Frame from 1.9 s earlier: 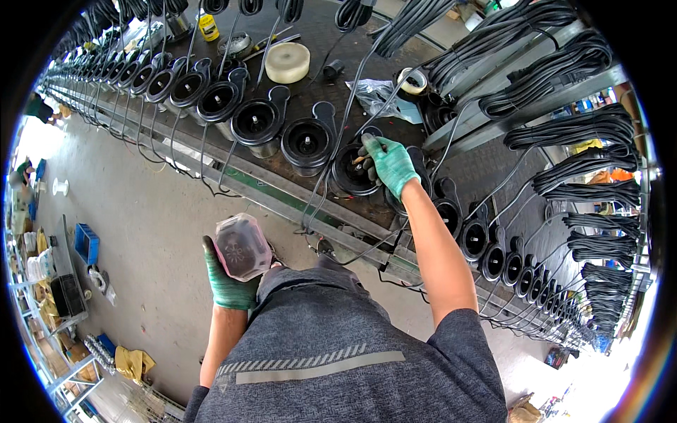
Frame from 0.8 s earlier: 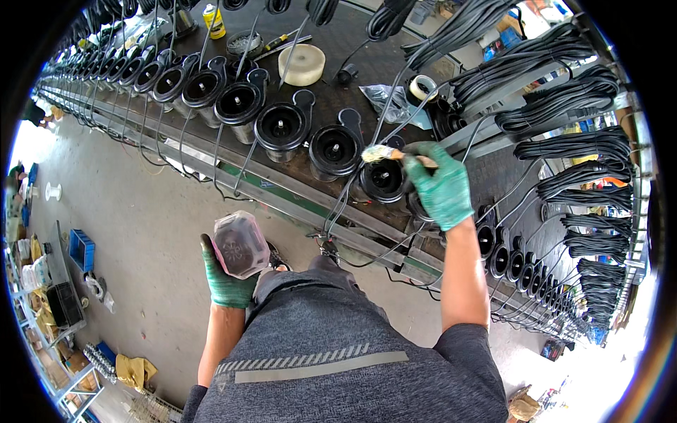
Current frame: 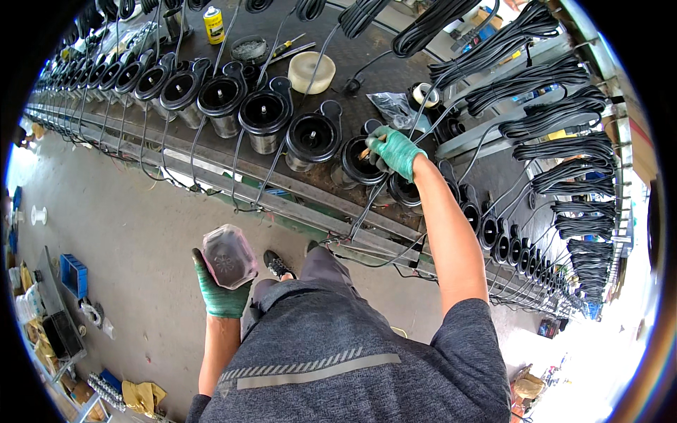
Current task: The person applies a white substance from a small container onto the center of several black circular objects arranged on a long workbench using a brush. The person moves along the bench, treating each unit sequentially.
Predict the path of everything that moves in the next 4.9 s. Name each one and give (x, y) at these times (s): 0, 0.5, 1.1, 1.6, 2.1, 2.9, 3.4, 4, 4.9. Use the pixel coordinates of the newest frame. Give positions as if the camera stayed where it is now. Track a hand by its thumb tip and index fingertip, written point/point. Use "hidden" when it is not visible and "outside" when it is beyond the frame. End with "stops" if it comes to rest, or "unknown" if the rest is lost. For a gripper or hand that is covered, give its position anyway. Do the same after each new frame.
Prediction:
clear plastic container with pink label: (230, 257) (222, 239) (243, 199) (230, 187) (225, 182) (205, 186) (200, 187) (200, 188) (225, 170)
small wooden-handled brush: (369, 149) (370, 161) (402, 160) (380, 159) (372, 162) (327, 137) (319, 137) (325, 133) (248, 151)
left hand: (193, 250)/(221, 233) (186, 231)/(216, 217) (221, 189)/(239, 176) (199, 172)/(226, 161) (194, 166)/(222, 156) (170, 170)/(203, 161) (164, 170)/(197, 162) (164, 172)/(194, 164) (180, 146)/(216, 142)
right hand: (367, 140)/(367, 146) (377, 168)/(370, 162) (409, 170)/(408, 158) (374, 159)/(374, 157) (378, 167)/(377, 165) (322, 138)/(323, 136) (315, 142)/(317, 140) (331, 142)/(322, 138) (258, 168)/(251, 144)

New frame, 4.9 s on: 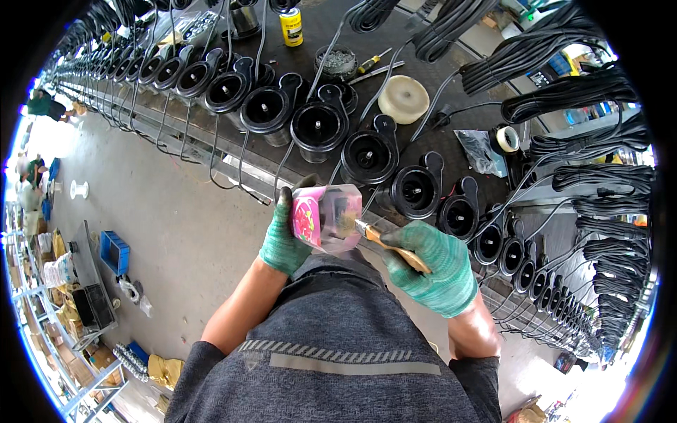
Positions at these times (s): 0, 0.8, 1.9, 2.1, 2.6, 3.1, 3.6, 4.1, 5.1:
clear plastic container with pink label: (328, 219) (323, 180) (267, 193) (246, 196) (214, 199) (202, 198) (209, 195) (199, 176) (184, 181)
small wooden-handled brush: (383, 241) (405, 197) (376, 146) (373, 156) (394, 147) (338, 129) (324, 124) (331, 126) (275, 100)
left hand: (277, 188)/(314, 181) (276, 166)/(316, 160) (227, 190)/(258, 175) (211, 193)/(241, 179) (182, 190)/(212, 180) (171, 191)/(200, 180) (175, 186)/(204, 174) (168, 165)/(197, 155) (155, 175)/(182, 164)
right hand: (390, 258)/(390, 238) (423, 205)/(421, 197) (373, 139)/(375, 146) (373, 162)/(372, 158) (402, 158)/(399, 150) (341, 133)/(339, 124) (319, 130)/(321, 129) (341, 130)/(332, 127) (268, 92)/(275, 101)

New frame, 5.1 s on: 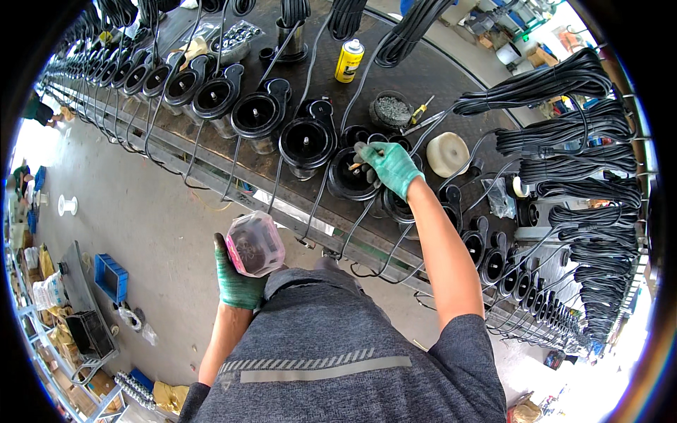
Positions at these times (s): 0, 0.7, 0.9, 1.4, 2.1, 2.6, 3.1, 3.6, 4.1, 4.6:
clear plastic container with pink label: (255, 243) (244, 237) (243, 233) (240, 213) (236, 199) (252, 175) (255, 138) (253, 123) (227, 143) (197, 163)
small wooden-handled brush: (361, 162) (362, 173) (370, 164) (355, 198) (245, 203) (290, 184) (309, 155) (324, 141) (330, 150) (316, 143)
left hand: (215, 236)/(248, 222) (205, 227)/(238, 215) (203, 222)/(236, 210) (198, 191)/(237, 186) (191, 177)/(232, 171) (212, 162)/(251, 155) (215, 122)/(254, 120) (216, 107)/(254, 109) (196, 128)/(226, 126) (167, 153)/(195, 144)
right hand: (356, 152)/(358, 161) (370, 175)/(361, 170) (375, 173)/(368, 166) (372, 214)/(381, 201) (248, 218)/(247, 194) (298, 203)/(299, 185) (318, 170)/(324, 157) (339, 150)/(343, 145) (331, 149)/(334, 148) (312, 140)/(315, 142)

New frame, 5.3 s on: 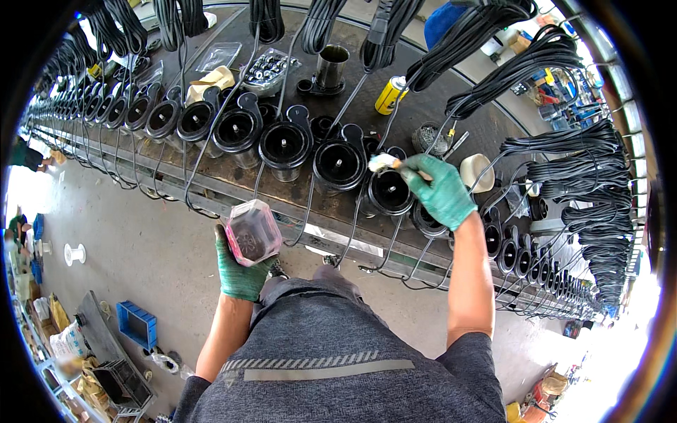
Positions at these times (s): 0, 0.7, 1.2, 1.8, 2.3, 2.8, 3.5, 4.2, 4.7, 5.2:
clear plastic container with pink label: (253, 233) (210, 241) (198, 233) (202, 216) (177, 215) (172, 210) (170, 212) (155, 218) (132, 217) (124, 208)
small wooden-handled brush: (398, 165) (346, 155) (355, 161) (323, 141) (298, 133) (297, 146) (269, 117) (251, 119) (254, 133) (265, 118)
left hand: (215, 226)/(245, 213) (178, 235)/(205, 220) (168, 225)/(194, 209) (169, 207)/(197, 194) (154, 207)/(176, 192) (151, 206)/(170, 189) (147, 205)/(167, 190) (128, 211)/(151, 197) (112, 206)/(130, 195) (105, 198)/(126, 186)
right hand: (403, 176)/(399, 168) (343, 150)/(346, 154) (356, 165)/(347, 161) (329, 148)/(331, 140) (296, 122)/(297, 133) (299, 150)/(297, 146) (274, 123)/(276, 119) (245, 110)/(251, 116) (252, 136)/(253, 133) (271, 123)/(270, 117)

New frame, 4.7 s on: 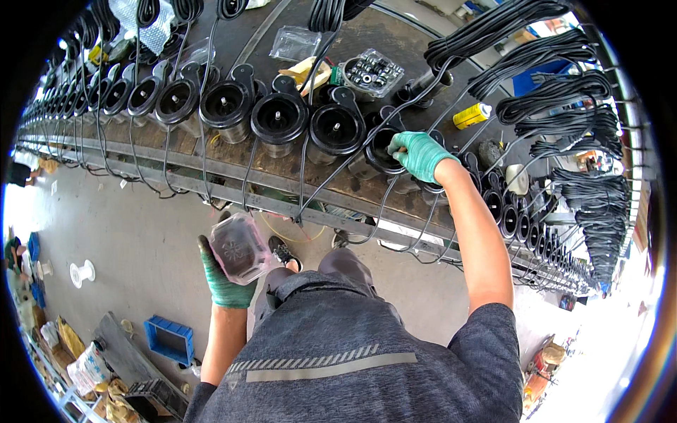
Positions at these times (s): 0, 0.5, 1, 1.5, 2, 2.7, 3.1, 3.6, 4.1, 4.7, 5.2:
clear plastic container with pink label: (240, 249) (238, 242) (269, 230) (236, 224) (224, 221) (204, 217) (200, 192) (174, 187) (173, 184) (187, 139) (186, 147)
small wooden-handled brush: (397, 152) (426, 146) (400, 139) (354, 121) (347, 125) (371, 114) (261, 159) (157, 199) (162, 188) (269, 146) (303, 120)
left hand: (202, 238)/(228, 218) (201, 232)/(230, 209) (256, 225)/(261, 201) (195, 209)/(224, 189) (183, 208)/(217, 194) (165, 205)/(194, 185) (159, 170)/(198, 161) (136, 166)/(174, 154) (137, 166)/(173, 156) (150, 131)/(183, 122) (150, 139)/(182, 130)
right hand: (397, 156)/(393, 151) (434, 153)/(430, 146) (408, 147)/(408, 138) (350, 118)/(349, 121) (343, 131)/(347, 122) (383, 128)/(383, 115) (273, 183)/(281, 164) (166, 219)/(155, 200) (173, 210)/(162, 192) (285, 159)/(285, 148) (307, 116)/(306, 114)

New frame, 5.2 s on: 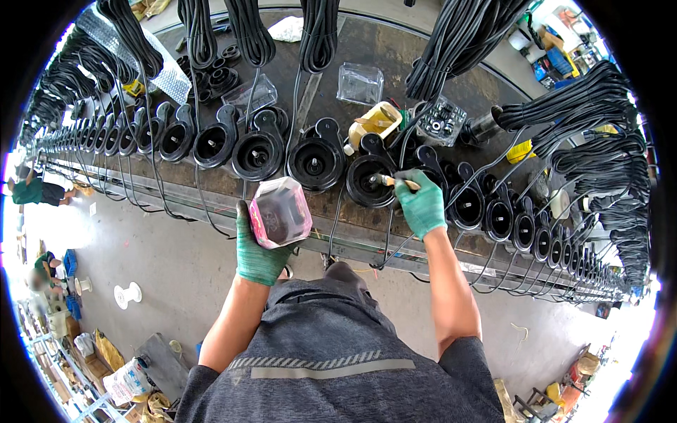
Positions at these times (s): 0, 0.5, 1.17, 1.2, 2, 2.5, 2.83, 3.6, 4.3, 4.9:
clear plastic container with pink label: (280, 213) (253, 221) (257, 224) (259, 224) (254, 233) (235, 234) (219, 238) (208, 242) (190, 226) (175, 234)
small wooden-handled brush: (392, 182) (376, 173) (411, 171) (428, 172) (428, 181) (411, 168) (331, 161) (328, 159) (311, 141) (275, 148)
left hand: (239, 203)/(272, 193) (213, 211)/(245, 200) (223, 212)/(250, 201) (225, 212)/(251, 200) (236, 225)/(247, 210) (198, 225)/(228, 212) (183, 231)/(211, 214) (176, 237)/(200, 220) (162, 215)/(185, 204) (150, 224)/(171, 213)
right hand: (396, 179)/(394, 176) (368, 174)/(371, 173) (421, 181)/(417, 173) (435, 182)/(431, 174) (428, 168)/(426, 177) (423, 172)/(422, 160) (336, 160)/(333, 155) (330, 164)/(328, 161) (321, 148)/(323, 139) (277, 132)/(280, 145)

